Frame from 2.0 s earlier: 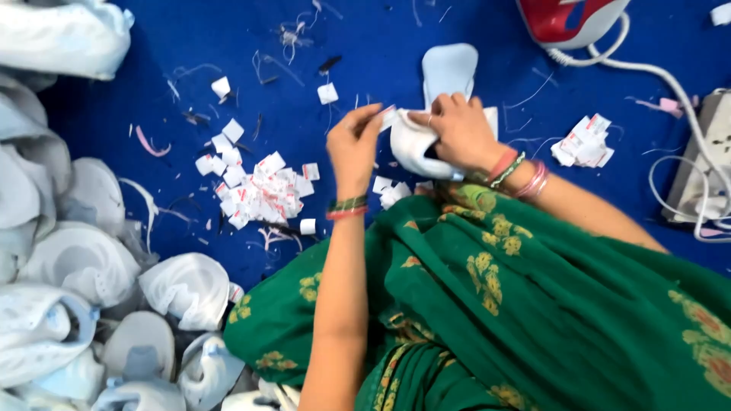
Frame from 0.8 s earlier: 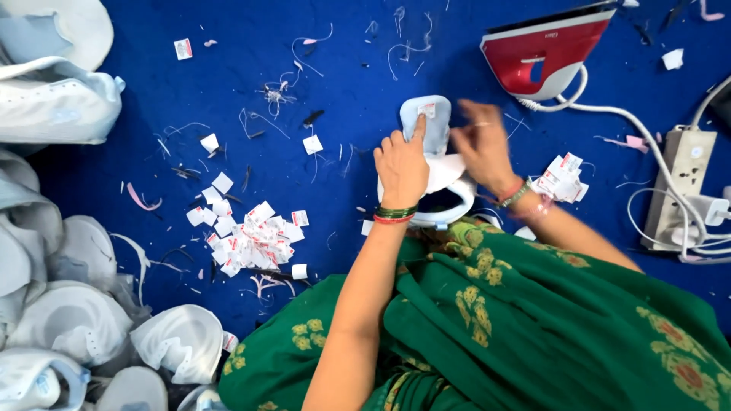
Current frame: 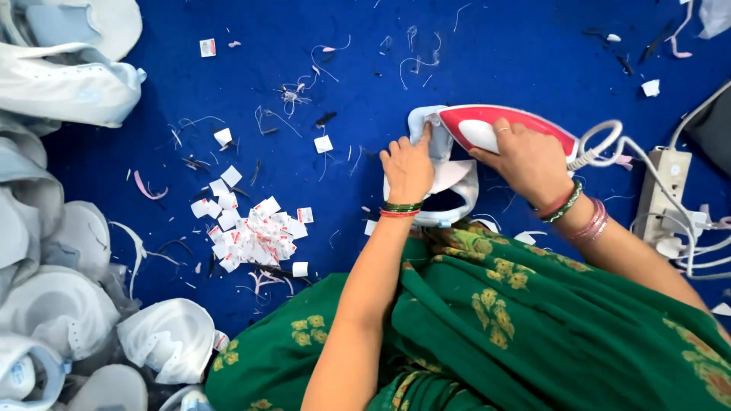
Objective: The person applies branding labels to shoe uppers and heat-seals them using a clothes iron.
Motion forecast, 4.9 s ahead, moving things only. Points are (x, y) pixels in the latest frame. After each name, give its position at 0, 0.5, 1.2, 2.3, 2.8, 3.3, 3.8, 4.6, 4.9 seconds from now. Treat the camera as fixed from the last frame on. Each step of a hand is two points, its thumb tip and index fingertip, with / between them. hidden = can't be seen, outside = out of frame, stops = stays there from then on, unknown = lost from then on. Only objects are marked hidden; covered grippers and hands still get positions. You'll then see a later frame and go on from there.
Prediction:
red and white clothes iron: (503, 131) (486, 127) (459, 118) (460, 107) (514, 31) (506, 52) (576, 83) stops
white and light blue shoe upper: (167, 340) (167, 340) (167, 340) (167, 340) (167, 340) (176, 345) (263, 109) (478, 125) (473, 146)
left hand: (419, 157)/(427, 122) (448, 163)/(441, 144) (463, 186)/(450, 163) (460, 179)/(448, 169) (441, 38)/outside (187, 340)/(161, 330) (262, 169)/(245, 157) (452, 160)/(448, 116) (461, 152)/(489, 168)
right hand: (471, 154)/(499, 133) (454, 128)/(478, 108) (435, 134)/(453, 106) (434, 96)/(453, 74) (525, 15)/outside (530, 57)/(525, 47) (477, 144)/(496, 106) (523, 122)/(503, 100) (526, 149)/(545, 104)

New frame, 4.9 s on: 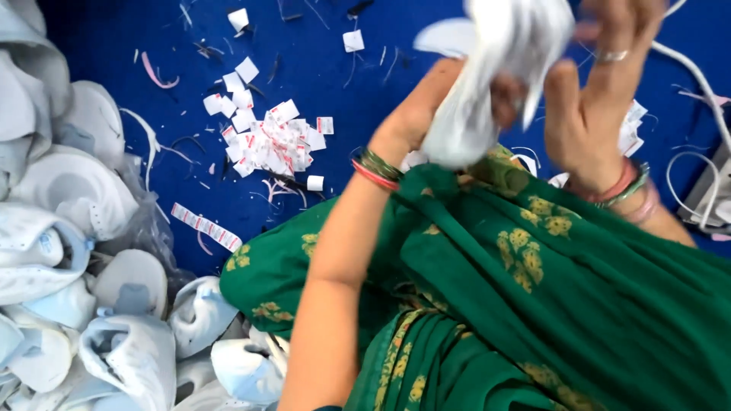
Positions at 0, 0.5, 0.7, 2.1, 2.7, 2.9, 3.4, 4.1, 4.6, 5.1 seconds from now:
red and white clothes iron: outside outside outside outside outside outside outside outside (549, 43) (526, 59)
white and light blue shoe upper: (493, 71) (460, 96) (466, 84) (453, 106) (450, 125) (450, 135) (447, 139) (452, 141) (456, 139) (452, 134)
small white label with red print: hidden hidden hidden (376, 151) (438, 83) (490, 64) (488, 60) (484, 63) hidden hidden
left hand: (477, 71)/(507, 98) (426, 70)/(423, 59) (384, 139)/(397, 132) (375, 151)/(376, 136) (428, 78)/(437, 69) (491, 51)/(501, 44) (472, 67)/(484, 53) (454, 99)/(474, 62) (462, 92)/(480, 55) (503, 153)/(499, 113)
right hand: (554, 56)/outside (457, 125)/(441, 100) (449, 115)/(455, 107) (444, 123)/(444, 109) (457, 125)/(479, 80) (458, 130)/(482, 86) (457, 135)/(489, 67) (600, 12)/outside (498, 61)/(533, 24) (491, 58)/(529, 29)

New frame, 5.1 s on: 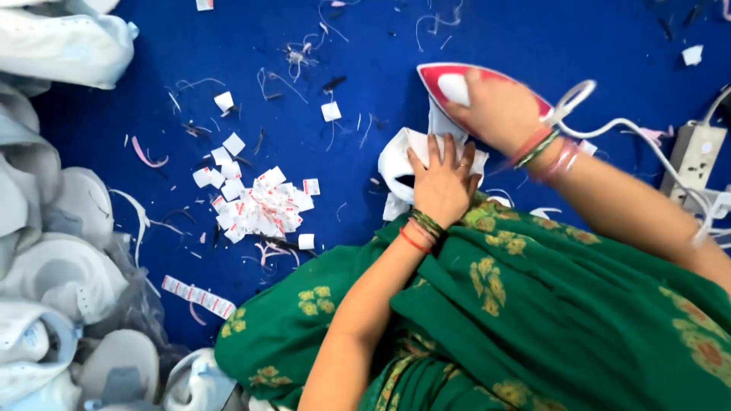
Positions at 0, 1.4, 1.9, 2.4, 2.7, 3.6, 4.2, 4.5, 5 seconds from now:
red and white clothes iron: (482, 100) (505, 20) (515, 13) (521, 9) (547, 30) stops
white and light blue shoe upper: (429, 163) outside hidden hidden hidden hidden hidden hidden hidden
white and light blue shoe upper: (32, 340) (32, 340) (32, 340) outside (189, 181) (449, 143) (467, 149) (472, 145) (470, 158)
left hand: (478, 177)/(469, 142) outside (181, 218)/(151, 216) (62, 290)/(27, 298) (114, 242)/(132, 224) (427, 127)/(414, 143) (271, 160)/(272, 146) unknown
right hand: (454, 95)/(484, 67) outside unknown

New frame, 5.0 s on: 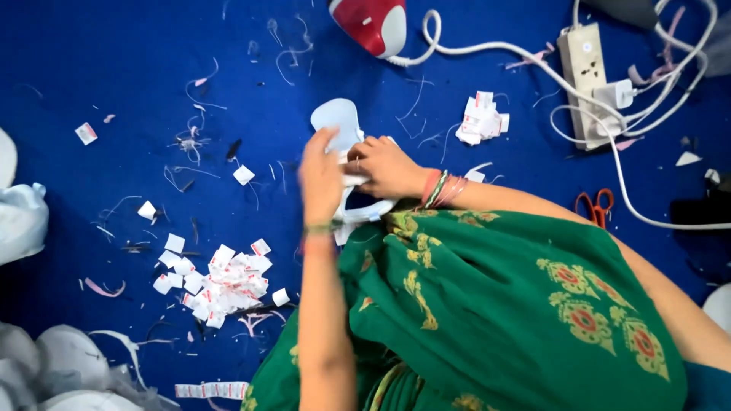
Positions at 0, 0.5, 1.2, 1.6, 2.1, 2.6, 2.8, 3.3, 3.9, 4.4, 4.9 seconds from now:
red and white clothes iron: (370, 25) (370, 25) (370, 25) (370, 25) (370, 25) (370, 25) (370, 25) (356, 36) (347, 100) (335, 119) (328, 89)
white and light blue shoe upper: (360, 177) (359, 179) (356, 179) (354, 176) (342, 188) (336, 189) (338, 190) (338, 191) (334, 189) (336, 190) (330, 189)
small white label with red print: hidden hidden (485, 106) (495, 90) (327, 132) (318, 129) (321, 129) (319, 127) hidden hidden hidden
left hand: (331, 155)/(333, 130) (360, 162)/(354, 137) (360, 161)/(356, 136) (360, 161)/(354, 137) (349, 162)/(340, 142) (351, 160)/(314, 132) (350, 159)/(319, 134) (348, 157)/(318, 133) (348, 159)/(320, 134) (374, 176)/(342, 151) (371, 175)/(342, 152)
right hand: (362, 191)/(346, 174) (480, 111)/(491, 90) (480, 111)/(492, 101) (491, 90)/(501, 76) (333, 125)/(330, 123) (326, 126)/(319, 122) (324, 126)/(317, 115) (357, 63)/(369, 43) (319, 129)/(332, 98) (307, 139)/(321, 106) (304, 119)/(311, 79)

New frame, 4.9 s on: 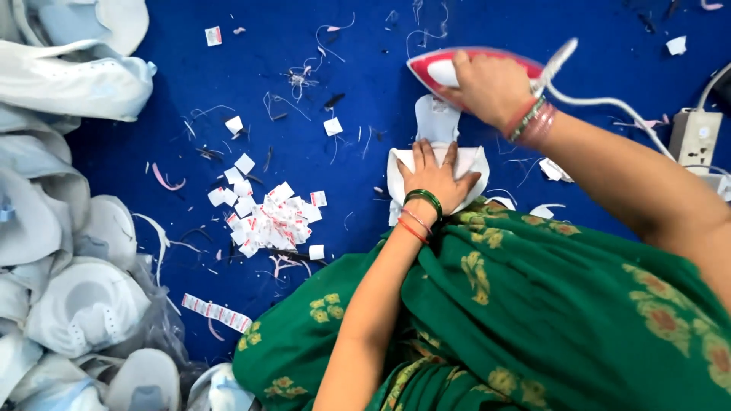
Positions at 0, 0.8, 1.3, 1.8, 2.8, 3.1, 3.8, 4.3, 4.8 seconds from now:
red and white clothes iron: (474, 75) outside hidden hidden (559, 63) stops
white and light blue shoe upper: (437, 174) (402, 41) hidden hidden hidden hidden hidden hidden hidden
white and light blue shoe upper: hidden hidden outside outside (458, 147) (476, 170) (442, 170) (446, 187) (442, 188)
small white label with red print: hidden hidden hidden hidden hidden hidden (332, 182) (446, 121) (447, 118)
left hand: (479, 175)/(454, 142) (384, 22)/outside (167, 239)/(123, 245) outside (451, 186)/(423, 159) (463, 126)/(455, 135) (332, 180)/(329, 181) (440, 112)/(442, 106) (444, 151)/(445, 125)
right hand: (441, 96)/(465, 59) outside unknown

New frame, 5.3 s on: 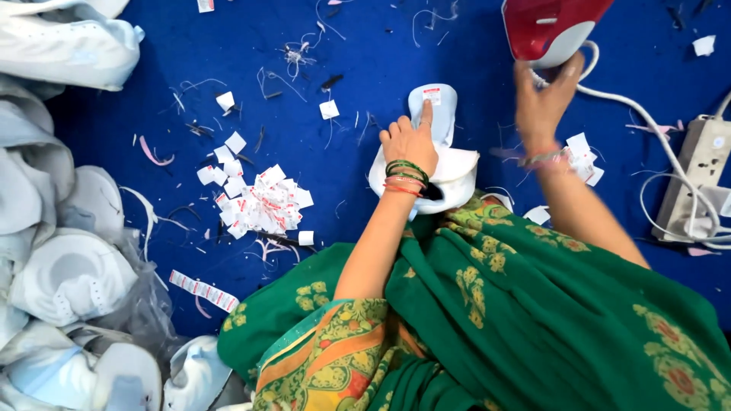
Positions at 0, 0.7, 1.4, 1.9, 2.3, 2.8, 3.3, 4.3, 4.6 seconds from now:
red and white clothes iron: (553, 31) (477, 88) (453, 113) (442, 94) (468, 40) outside (531, 36) (565, 80) (565, 80)
white and light blue shoe upper: (196, 373) (196, 373) (196, 373) (196, 373) (196, 373) (196, 373) (191, 370) (404, 145) (422, 142)
left hand: (420, 141)/(425, 102) (456, 144)/(449, 131) (477, 173)/(449, 131) (468, 177)/(445, 135) (451, 162)/(435, 136) (249, 106)/(206, 49) (186, 367)/(157, 360) (329, 117)/(343, 82) (392, 53)/(386, 51)
right hand: (520, 61)/(562, 41) (443, 96)/(461, 55) (436, 117)/(442, 86) (414, 106)/(426, 69) (426, 41)/(446, 6) (536, 7)/outside (513, 73)/(530, 52) (518, 124)/(480, 113) (472, 158)/(442, 139)

